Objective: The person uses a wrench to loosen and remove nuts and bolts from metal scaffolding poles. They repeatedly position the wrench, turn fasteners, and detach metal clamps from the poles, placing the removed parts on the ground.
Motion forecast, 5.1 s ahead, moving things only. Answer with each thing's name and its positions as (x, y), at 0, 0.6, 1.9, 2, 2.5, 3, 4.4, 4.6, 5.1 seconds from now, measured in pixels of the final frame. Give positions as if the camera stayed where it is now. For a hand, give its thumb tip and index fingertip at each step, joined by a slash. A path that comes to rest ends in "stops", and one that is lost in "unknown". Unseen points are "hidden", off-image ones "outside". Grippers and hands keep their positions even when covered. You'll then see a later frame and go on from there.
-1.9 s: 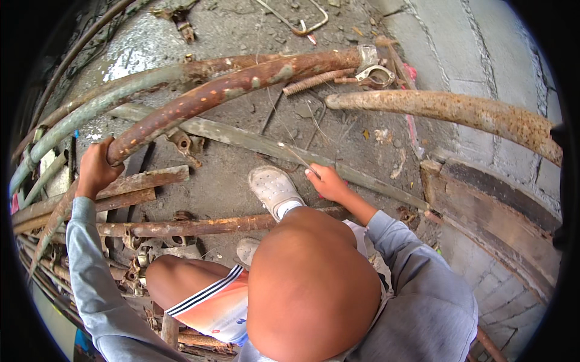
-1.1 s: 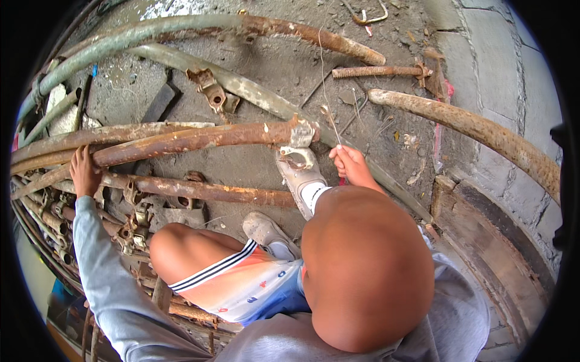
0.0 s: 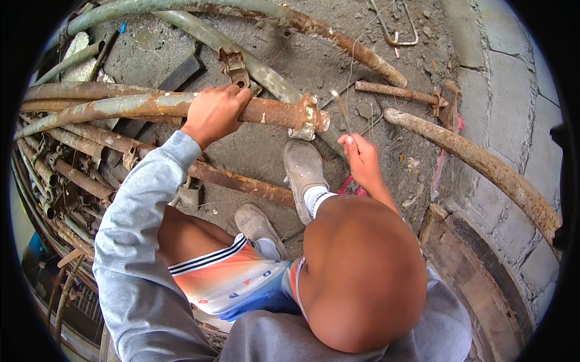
silver wrench: (343, 113) (326, 124) (290, 120) (295, 120) (318, 137) (346, 92) (334, 122) (346, 89) (278, 106)
long rusty scaffolding pole: (150, 105) (168, 105) (136, 109) (138, 107) (141, 105) (139, 103) stops
silvery scaffold clamp: (307, 118) (300, 121) (304, 124) (306, 124) (300, 120) (301, 120) (300, 105) stops
left hand: (236, 110)/(240, 100) (240, 124)/(242, 101) (192, 115)/(194, 101) (192, 114)/(195, 100) (192, 112)/(196, 95) (192, 112)/(197, 97) (190, 100)/(200, 79) (197, 105)/(199, 85) (189, 104)/(197, 85)
right hand: (349, 138)/(342, 144) (340, 143)/(346, 158) (223, 183)/(230, 169) (234, 193)/(243, 178) (327, 203)/(328, 188) (378, 86)/(379, 70) (352, 156)/(354, 143) (385, 96)/(390, 83) (201, 150)/(213, 137)

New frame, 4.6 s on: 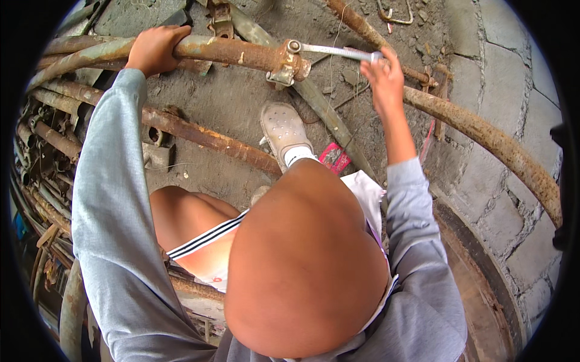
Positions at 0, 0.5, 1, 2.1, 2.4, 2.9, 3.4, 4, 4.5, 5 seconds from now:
silver wrench: (333, 52) (261, 53) (309, 87) (288, 80) (305, 88) (325, 76) (312, 62) (336, 45) hidden hidden
long rusty scaffolding pole: (120, 50) (116, 54) (114, 55) (117, 57) (114, 56) (118, 55) (118, 55) (120, 54) (126, 16) (103, 37)
silvery scaffold clamp: (285, 65) (287, 66) (282, 69) (286, 72) (285, 71) (287, 70) (289, 72) (255, 87) stops
left hand: (179, 54)/(184, 34) (171, 53)/(182, 34) (171, 54)/(180, 37) (174, 58)/(180, 42) (173, 53)/(182, 38) (173, 54)/(183, 38) (175, 54)/(181, 39) (183, 62)/(186, 42) (213, 10)/(216, 2) (208, 28)/(207, 11)
right hand: (374, 61)/(380, 51) (174, 90)/(188, 80) (307, 133)/(317, 128) (251, 156)/(263, 143) (301, 137)/(309, 127) (339, 101)/(345, 93) (330, 83)/(336, 85) (349, 71)/(352, 80) (312, 86)/(321, 91) (304, 103)/(319, 104)

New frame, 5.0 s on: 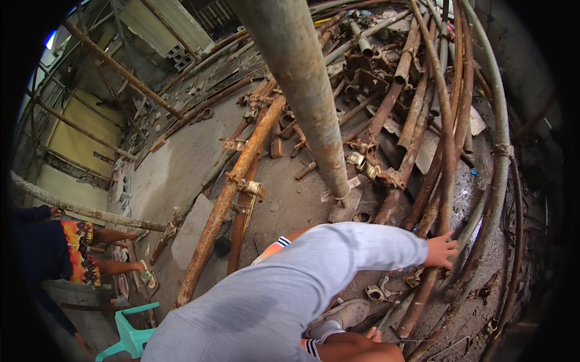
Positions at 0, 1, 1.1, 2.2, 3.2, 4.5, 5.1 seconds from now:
silver wrench: hidden hidden hidden (399, 356) (290, 285) (313, 274) (300, 277)
long rusty scaffolding pole: (448, 158) (439, 136) (431, 136) (433, 180) (426, 226) stops
silvery scaffold clamp: (381, 291) (381, 291) (381, 291) (381, 291) (381, 291) (322, 285) (307, 289)
rusty scaffold clamp: (436, 275) (436, 275) (436, 275) (436, 275) (436, 275) (436, 275) (416, 292)
left hand: (436, 265)/(447, 265) (371, 267)/(372, 260) (368, 302)/(366, 293) (365, 350)/(370, 339) (286, 284)/(289, 287) (326, 292)/(321, 290) (305, 299)/(298, 292)
right hand: (371, 325)/(369, 335) (403, 287)/(416, 297) (386, 284)/(402, 294) (367, 357)/(364, 353) (276, 298)/(279, 306) (411, 290)/(422, 279) (408, 301)/(419, 307)

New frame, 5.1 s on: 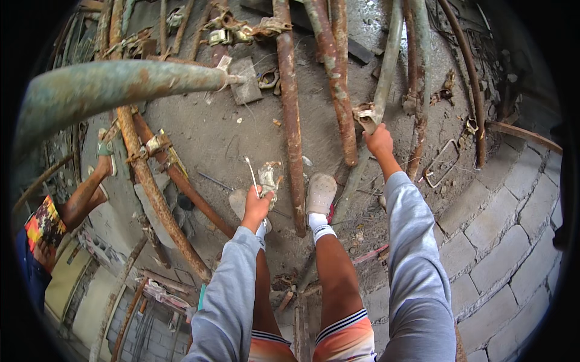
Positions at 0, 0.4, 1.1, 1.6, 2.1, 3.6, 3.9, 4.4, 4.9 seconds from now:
silver wrench: (253, 177) (267, 180) hidden hidden hidden hidden hidden hidden hidden
silvery scaffold clamp: (268, 179) (278, 179) (238, 205) (247, 199) (235, 197) (167, 228) (136, 249) (108, 238) (101, 213)
rusty scaffold clamp: (366, 118) (371, 126) (237, 193) (247, 190) (238, 188) (146, 238) (120, 249) hidden hidden
brownish scaffold clamp: (269, 81) (269, 81) (269, 81) (270, 93) (281, 64) (122, 243) (109, 252) (104, 237) (99, 206)
left hand: (273, 191)/(263, 189) (293, 186)/(279, 187) (259, 207)/(246, 203) (262, 208)/(253, 204) (252, 206)/(247, 199) (157, 252)/(168, 240) (135, 270)/(142, 246) (121, 250)/(126, 238) (115, 222)/(116, 210)
right hand: (364, 130)/(379, 129) (357, 144)/(365, 148) (280, 118)/(281, 109) (277, 107)/(284, 84) (270, 73)/(287, 65) (160, 268)/(149, 260) (156, 218)/(157, 211) (176, 157)/(181, 158) (120, 166)/(125, 165)

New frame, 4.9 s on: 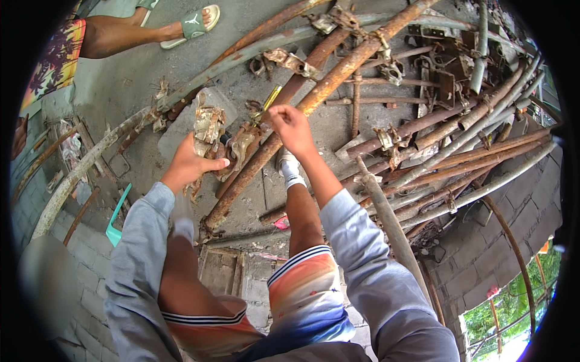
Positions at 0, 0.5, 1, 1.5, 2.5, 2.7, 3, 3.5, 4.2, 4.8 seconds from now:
silvery scaffold clamp: (208, 129) (179, 105) (171, 93) (198, 102) (322, 47) (313, 29) (290, 11) (312, 22) (332, 37) (340, 18)
brownish scaffold clamp: (241, 148) (207, 119) (199, 104) (222, 121) (329, 82) (317, 69) (305, 46) (334, 50) (357, 66) (375, 57)
dark rusty scaffold clamp: (260, 66) (264, 69) (259, 93) (248, 96) (333, 89) (340, 76) (335, 66) (383, 96) (373, 91) (383, 84)
pale silver scaffold clamp: (391, 71) (391, 71) (391, 71) (391, 71) (391, 71) (391, 71) (391, 71) (391, 71) (391, 71) (406, 70)
left hand: (225, 163)/(215, 133) (204, 144)/(199, 128) (196, 128)/(193, 114) (205, 132)/(201, 121) (305, 109)/(291, 92) (309, 105)/(299, 85) (298, 86)/(290, 72) (281, 89)/(277, 57) (306, 101)/(291, 67) (316, 89)/(295, 59)
right hand: (270, 113)/(270, 115) (260, 87)/(265, 76) (251, 103)/(265, 109) (216, 137)/(233, 133) (316, 107)/(328, 126) (319, 96)/(320, 116) (330, 86)/(340, 109) (379, 99)/(390, 101) (373, 91)/(385, 87) (382, 88)/(390, 83)

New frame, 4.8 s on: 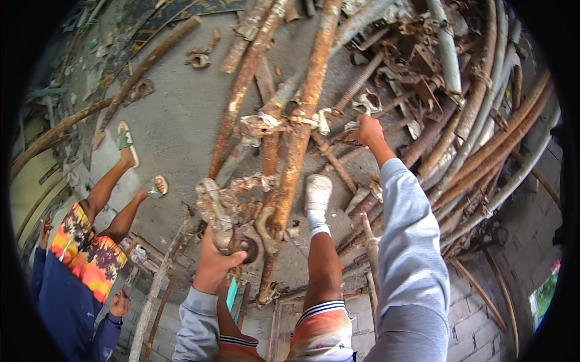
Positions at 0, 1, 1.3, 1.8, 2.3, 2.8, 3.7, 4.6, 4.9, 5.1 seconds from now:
silver wrench: hidden hidden hidden hidden hidden (142, 123) (139, 99) (317, 157) (321, 195) (307, 174)
silvery scaffold clamp: (216, 210) (171, 178) (149, 162) (136, 127) (151, 87) (150, 92) stops
brownish scaffold clamp: (254, 238) (204, 203) (172, 180) (158, 119) (171, 91) (161, 97) stops
dark rusty scaffold clamp: (353, 133) (275, 160) (214, 92) (176, 75) hidden hidden hidden hidden hidden hidden
pale silver scaffold clamp: (367, 103) (316, 123) (222, 54) (176, 61) stops
rusty open scaffold clamp: (200, 57) (200, 57) (200, 57) (200, 57) (200, 57) (200, 57) (184, 85) (198, 81) stops
left hand: (246, 254)/(230, 222) (193, 214)/(189, 184) (176, 191)/(168, 170) (162, 135)/(158, 132) (173, 85)/(166, 104) (146, 123)/(151, 129) (142, 102)/(146, 101) (252, 117)/(247, 104) (260, 128)/(250, 111) (260, 130)/(247, 108)
right hand: (353, 138)/(362, 121) (258, 171)/(283, 157) (204, 100)/(223, 84) (188, 83)/(198, 72) (222, 89)/(225, 94) (206, 93)/(209, 92) (182, 91)/(191, 90) (307, 174)/(301, 179) (304, 204)/(304, 213) (273, 188)/(290, 194)

